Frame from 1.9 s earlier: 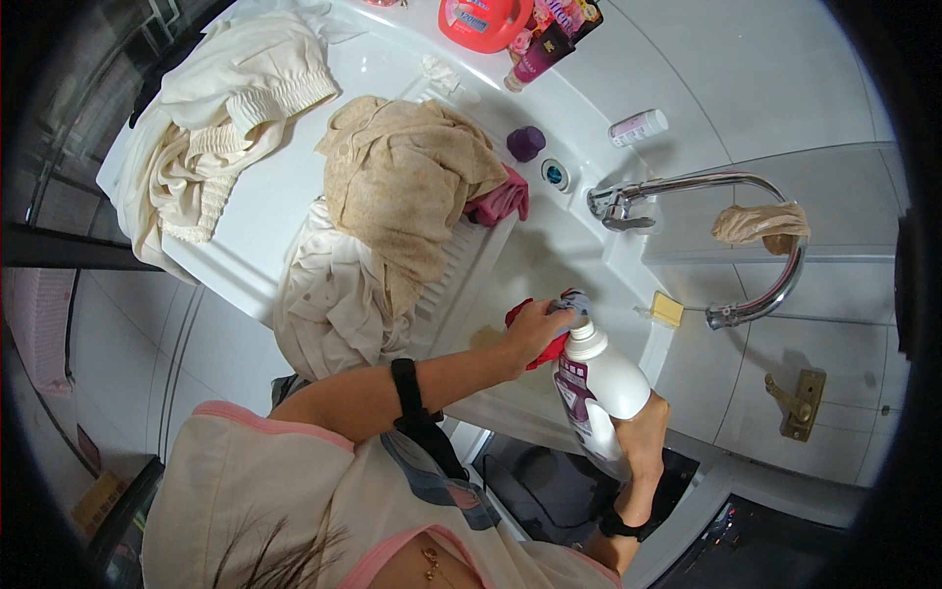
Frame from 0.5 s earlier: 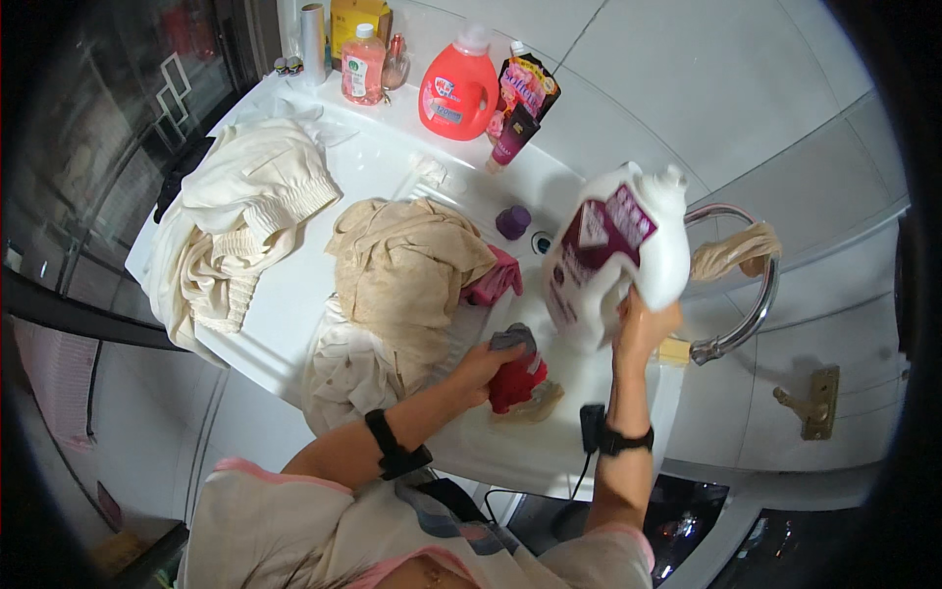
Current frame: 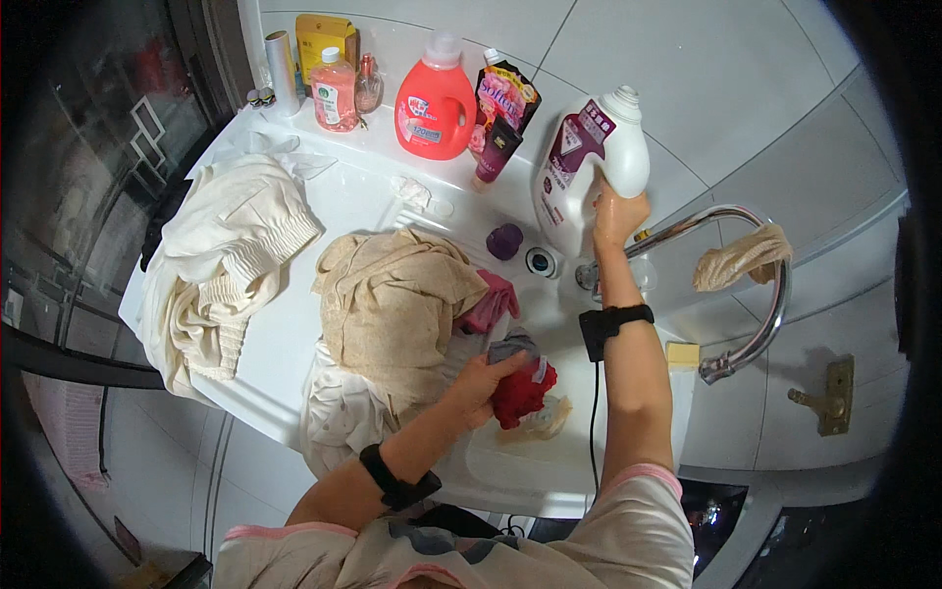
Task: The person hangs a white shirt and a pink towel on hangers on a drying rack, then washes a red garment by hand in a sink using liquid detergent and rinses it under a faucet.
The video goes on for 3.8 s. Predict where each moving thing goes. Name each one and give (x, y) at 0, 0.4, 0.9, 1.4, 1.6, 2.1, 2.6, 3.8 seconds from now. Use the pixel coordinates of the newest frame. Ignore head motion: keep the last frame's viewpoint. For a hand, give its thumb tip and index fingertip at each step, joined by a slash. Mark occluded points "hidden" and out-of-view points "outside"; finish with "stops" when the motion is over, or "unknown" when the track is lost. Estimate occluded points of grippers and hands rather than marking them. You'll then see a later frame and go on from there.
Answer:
red and gray underwear: (521, 383) (522, 376) (538, 383) (551, 402) (556, 397) (570, 425) (550, 413) (533, 447)
left hand: (523, 352)/(524, 354) (525, 347)/(528, 347) (548, 353)/(544, 346) (554, 361)/(554, 366) (550, 346)/(548, 359) (560, 354)/(563, 366) (563, 335)/(557, 355) (562, 380)/(565, 389)
right hand: (604, 171)/(611, 178) (605, 178)/(608, 178) (585, 361)/(546, 357) (581, 389)/(570, 393) (594, 381)/(581, 387) (567, 384)/(563, 383) (586, 402)/(575, 393) (580, 384)/(565, 396)

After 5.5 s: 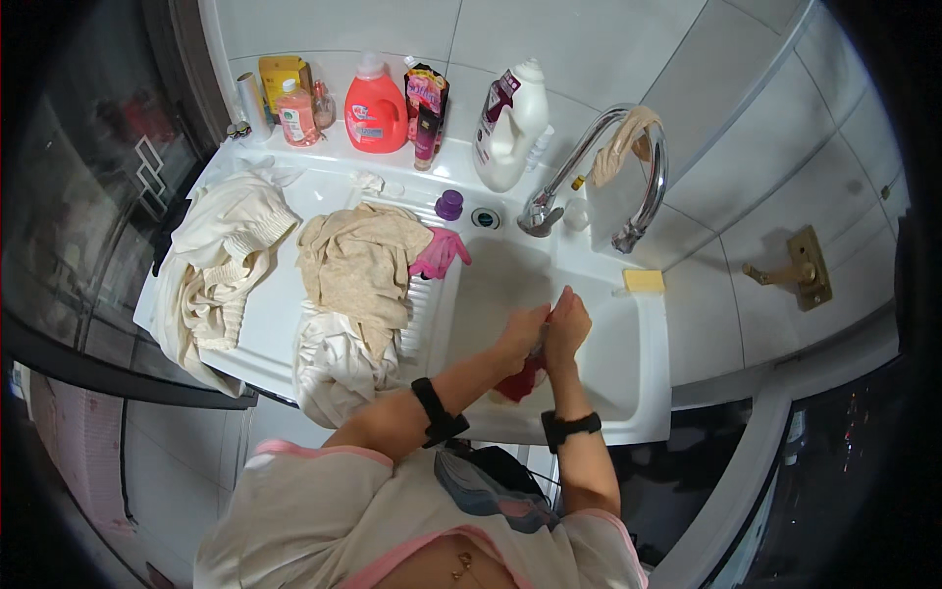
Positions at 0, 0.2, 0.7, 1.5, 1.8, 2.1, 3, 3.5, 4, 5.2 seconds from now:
red and gray underwear: (525, 371) (494, 374) (519, 374) (497, 378) (521, 358) (519, 366) (519, 374) (542, 356) (560, 310) (500, 309)
left hand: (545, 299)/(550, 319) (537, 294)/(542, 312) (543, 297)/(552, 316) (532, 276)/(539, 298) (542, 281)/(547, 302) (538, 279)/(550, 298) (567, 289)/(575, 311) (573, 299)/(572, 320) (585, 283)/(581, 295) (509, 284)/(532, 286)
right hand: (547, 292)/(545, 305) (538, 302)/(531, 318) (557, 296)/(546, 311) (536, 297)/(529, 308) (557, 290)/(550, 300) (555, 289)/(543, 306) (566, 297)/(559, 317) (585, 280)/(573, 304) (529, 329)/(545, 297) (516, 298)/(527, 297)

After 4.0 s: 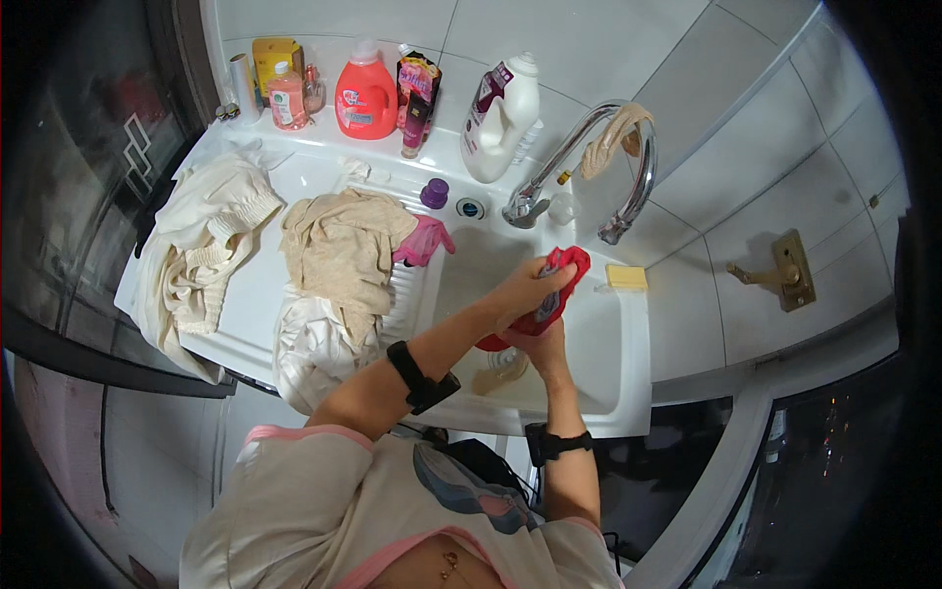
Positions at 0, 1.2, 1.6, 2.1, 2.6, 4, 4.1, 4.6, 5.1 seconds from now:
red and gray underwear: (545, 300) (484, 298) (512, 293) (498, 293) (525, 292) (507, 309) (507, 306) (469, 300) (507, 290)
left hand: (570, 274)/(566, 287) (493, 273)/(516, 277) (503, 267)/(527, 265) (498, 270)/(525, 267) (511, 285)/(532, 287) (496, 262)/(505, 262) (506, 268)/(514, 267) (486, 263)/(517, 262) (494, 274)/(518, 276)
right hand: (512, 319)/(530, 288) (500, 287)/(511, 287) (533, 284)/(530, 288) (498, 286)/(513, 279) (528, 273)/(541, 272) (507, 328)/(516, 308) (505, 312)/(518, 298) (500, 275)/(509, 279) (511, 279)/(518, 284)

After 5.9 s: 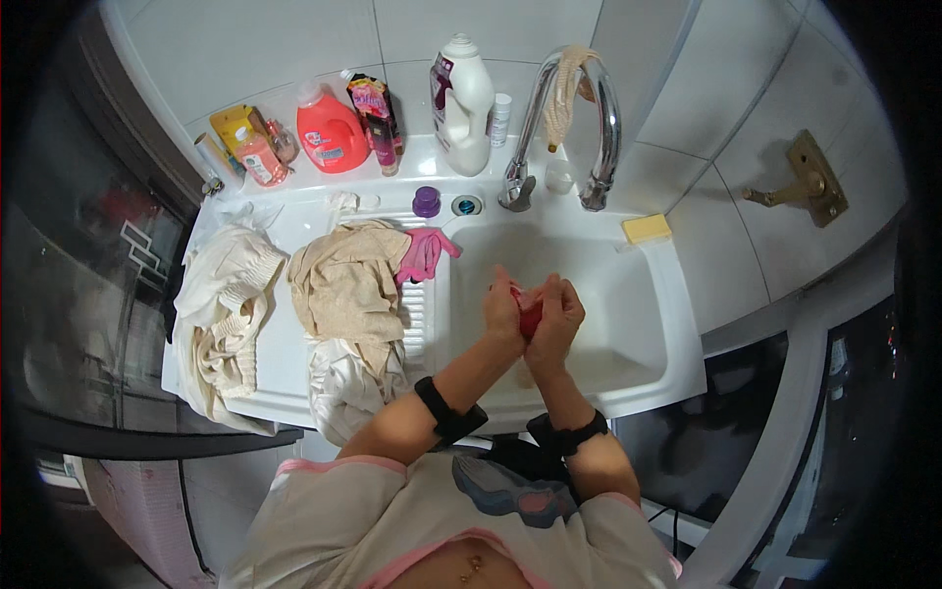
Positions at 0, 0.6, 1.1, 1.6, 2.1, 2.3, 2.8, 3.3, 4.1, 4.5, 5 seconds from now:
red and gray underwear: (528, 314) (534, 294) (550, 282) (573, 286) (571, 300) (550, 297) (541, 291) (562, 321) (530, 305) (559, 311) (578, 318)
left hand: (495, 267)/(517, 287) (532, 260)/(527, 270) (531, 263)/(529, 239) (527, 237)/(532, 240) (565, 253)/(568, 233) (584, 259)/(582, 221) (569, 253)/(550, 205) (555, 307)/(556, 257) (552, 280)/(551, 278) (493, 261)/(496, 255) (582, 320)/(587, 279)
right hand: (547, 279)/(538, 298) (557, 276)/(556, 278) (596, 275)/(589, 257) (649, 277)/(638, 262) (620, 291)/(627, 278) (574, 314)/(593, 284) (559, 322)/(578, 291) (604, 298)/(607, 285) (592, 297)/(577, 299) (670, 279)/(648, 268) (624, 266)/(606, 259)

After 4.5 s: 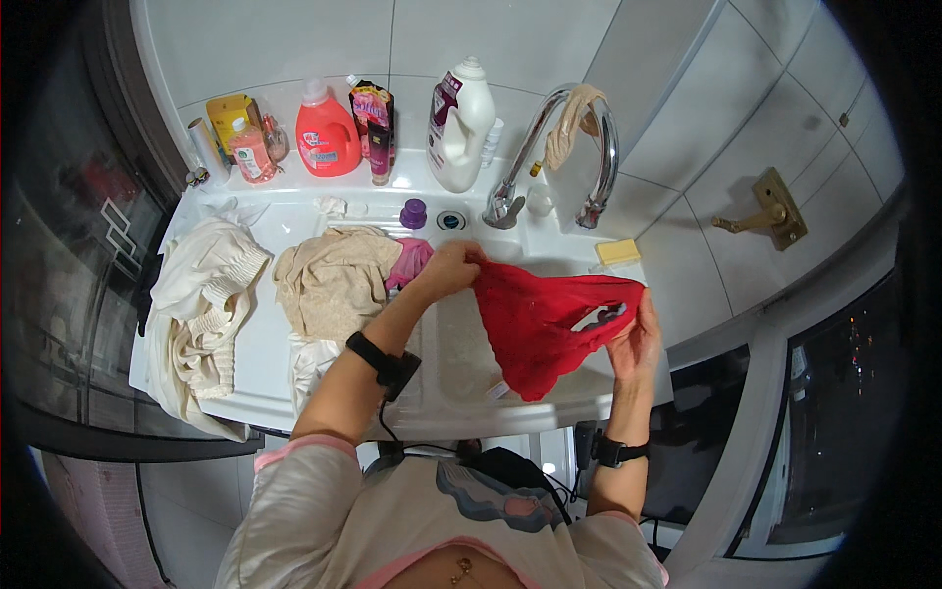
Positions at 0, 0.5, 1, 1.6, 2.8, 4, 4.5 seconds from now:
red and gray underwear: (545, 321) (563, 327) (518, 295) (520, 294) (474, 290) (501, 275) (496, 291)
left hand: (481, 273)/(483, 268) (566, 329)/(570, 293) (512, 253)/(516, 239) (502, 292)/(523, 284) (483, 267)/(503, 259) (492, 266)/(510, 262) (495, 271)/(514, 266)
right hand: (647, 293)/(628, 283) (609, 280)/(593, 274) (525, 329)/(523, 301) (514, 270)/(521, 279) (492, 264)/(507, 267) (496, 262)/(503, 263) (503, 276)/(510, 276)

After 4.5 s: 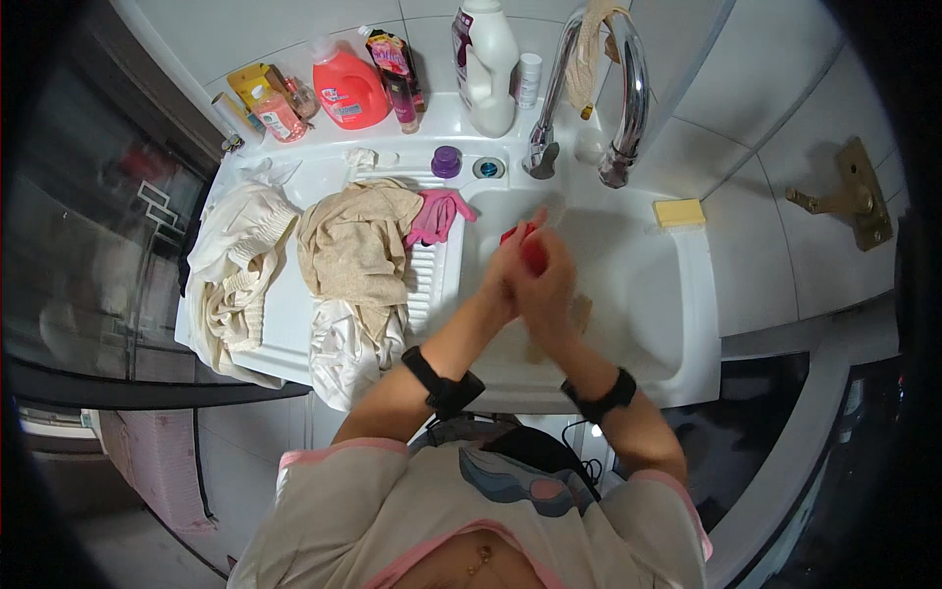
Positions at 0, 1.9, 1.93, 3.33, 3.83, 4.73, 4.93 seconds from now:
red and gray underwear: (528, 250) (569, 251) (570, 251) (547, 252) (598, 245) (535, 257) (568, 244)
left hand: (527, 228)/(553, 222) (566, 217)/(578, 221) (567, 218)/(579, 221) (539, 215)/(566, 210) (574, 215)/(600, 213) (542, 218)/(562, 213) (556, 227)/(576, 227)
right hand: (535, 234)/(545, 235) (568, 179)/(554, 160) (568, 180)/(554, 160) (549, 238)/(560, 233) (589, 239)/(606, 228) (545, 236)/(555, 236) (575, 216)/(585, 214)

